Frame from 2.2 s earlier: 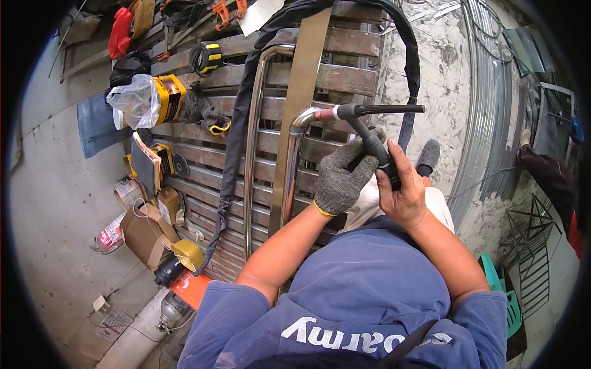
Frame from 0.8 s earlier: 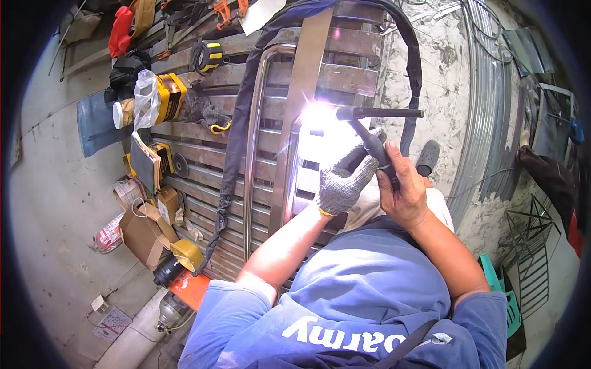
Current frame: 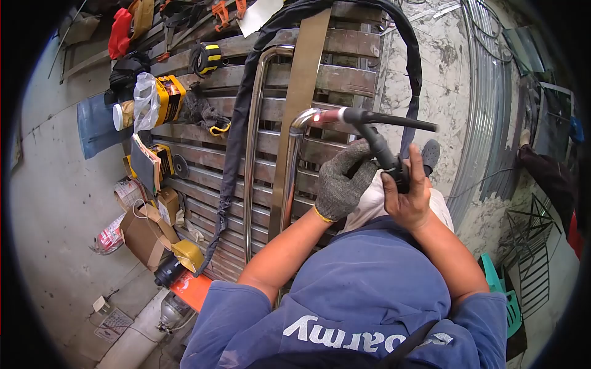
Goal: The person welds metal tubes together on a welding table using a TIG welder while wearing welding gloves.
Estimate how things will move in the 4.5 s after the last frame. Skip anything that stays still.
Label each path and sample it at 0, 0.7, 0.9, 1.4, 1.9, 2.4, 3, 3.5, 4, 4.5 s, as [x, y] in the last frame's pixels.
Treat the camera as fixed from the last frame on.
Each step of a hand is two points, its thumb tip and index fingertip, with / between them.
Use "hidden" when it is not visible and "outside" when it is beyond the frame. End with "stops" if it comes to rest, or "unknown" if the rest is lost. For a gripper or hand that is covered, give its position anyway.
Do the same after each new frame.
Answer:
TIG welding torch: [381, 149] [435, 78] [508, 66] hidden hidden hidden hidden hidden hidden hidden
stainless steel tube with welded elbow end: [290, 181] [291, 190] [291, 195] [278, 346] outside outside [188, 309] [293, 230] [313, 188] [308, 189]
left hand: [372, 166]/[373, 147] [302, 189]/[280, 184] [303, 190]/[283, 189] [286, 339]/[263, 343] outside outside [209, 322]/[209, 302] [321, 155]/[304, 156] [285, 268]/[294, 274] [274, 284]/[278, 277]
right hand: [386, 173]/[410, 143] [437, 121]/[473, 87] [509, 122]/[545, 78] unknown

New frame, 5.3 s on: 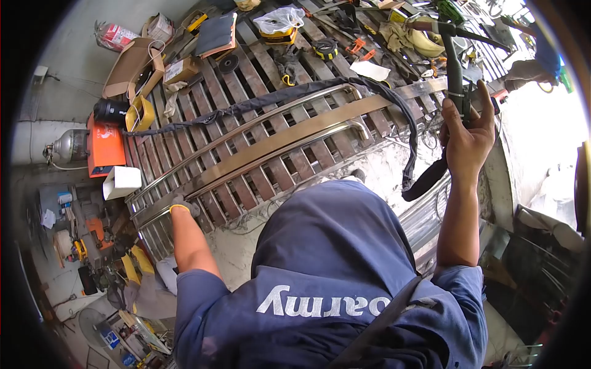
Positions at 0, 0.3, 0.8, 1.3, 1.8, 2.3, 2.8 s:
TIG welding torch: [453, 71] [456, 68] [468, 71] [486, 102] [459, 108] [357, 119] [341, 131]
stainless steel tube with welded elbow end: [259, 161] [256, 160] [211, 137] [177, 75] [185, 46] [169, 106] [169, 122]
left hand: [179, 194]/[186, 198] [162, 197]/[169, 193] unknown
right hand: [444, 100]/[475, 83] [448, 95]/[477, 78] [459, 94]/[488, 78] [475, 124]/[500, 111] [459, 137]/[479, 112] [366, 139]/[370, 110] [346, 150]/[353, 124]

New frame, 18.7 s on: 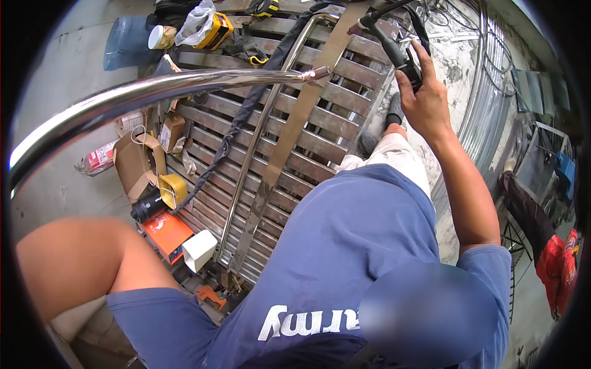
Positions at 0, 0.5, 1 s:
TIG welding torch: hidden [391, 62] [370, 67]
stainless steel tube with welded elbow end: hidden [177, 54] [182, 34]

